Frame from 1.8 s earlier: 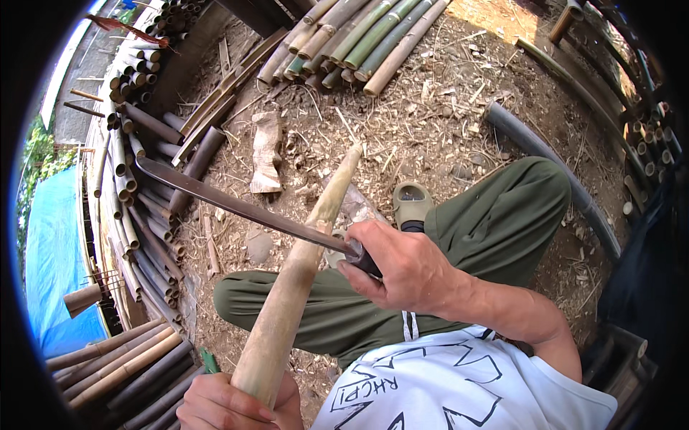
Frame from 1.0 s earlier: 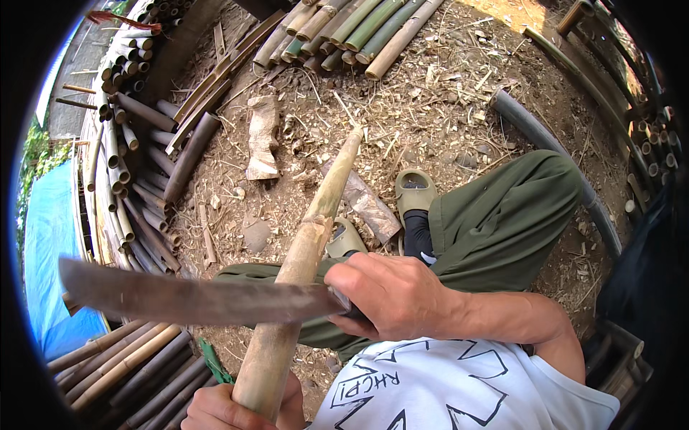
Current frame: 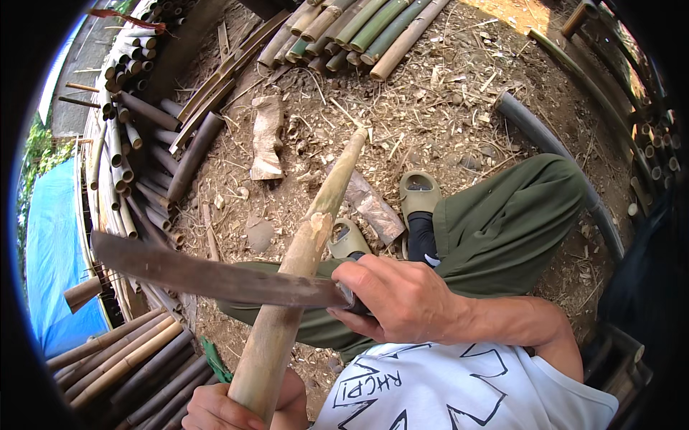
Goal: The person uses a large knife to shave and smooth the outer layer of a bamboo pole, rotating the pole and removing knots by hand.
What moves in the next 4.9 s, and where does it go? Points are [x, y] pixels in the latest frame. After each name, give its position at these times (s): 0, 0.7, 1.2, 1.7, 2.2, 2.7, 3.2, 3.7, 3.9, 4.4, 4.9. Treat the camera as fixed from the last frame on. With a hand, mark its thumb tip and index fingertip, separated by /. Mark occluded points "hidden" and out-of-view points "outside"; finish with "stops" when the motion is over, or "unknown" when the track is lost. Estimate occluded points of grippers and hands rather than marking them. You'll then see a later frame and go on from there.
pale bamboo pole: [317, 224] [314, 224] [316, 222] [314, 220] [308, 212] [307, 214] [306, 211] [304, 215] [301, 213] [293, 206] [297, 204]
large knife with dark handle: [253, 286] [267, 233] [276, 239] [277, 214] [267, 211] [255, 270] [288, 206] [244, 283] [348, 161] [246, 240] [267, 209]
left hand: outside outside outside outside outside outside outside outside outside outside outside/[166, 429]
right hand: [334, 313]/[341, 277] [329, 285]/[347, 260] [339, 266]/[348, 243] [340, 266]/[353, 244] [341, 262]/[354, 235] [330, 261]/[349, 242] [335, 260]/[351, 237] [337, 263]/[353, 239] [373, 210]/[388, 194] [319, 280]/[329, 245] [323, 254]/[330, 227]

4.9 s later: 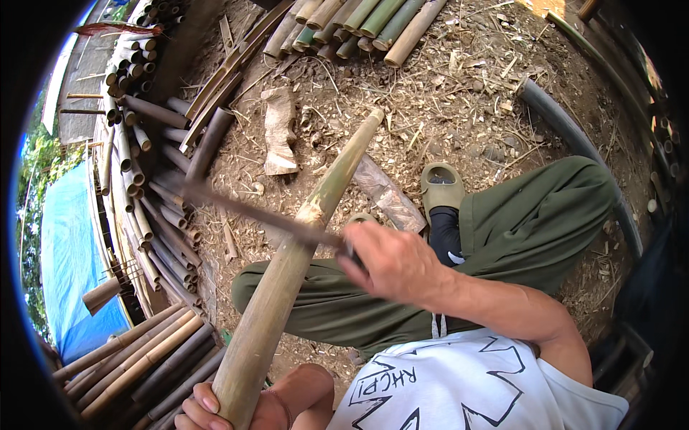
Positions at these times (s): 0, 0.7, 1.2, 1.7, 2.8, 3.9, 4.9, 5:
pale bamboo pole: [311, 216] [306, 219] [265, 205] [95, 250] [442, 153] [445, 116] stops
large knife with dark handle: [280, 223] [309, 182] [401, 117] outside [555, 8] [404, 158] [400, 164] [410, 145]
left hand: outside outside [118, 410]/[120, 401] unknown
right hand: [341, 267]/[348, 239] [343, 246]/[354, 224] [417, 169]/[432, 169] [458, 82]/[470, 70] [584, 55]/[583, 62] [430, 169]/[448, 168] [426, 176]/[442, 170] [438, 159]/[455, 161]

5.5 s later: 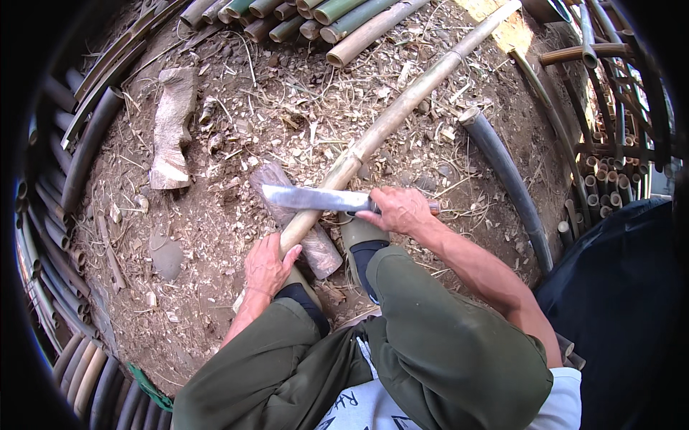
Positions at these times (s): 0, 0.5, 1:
large knife with dark handle: [328, 200] [327, 187] [338, 162]

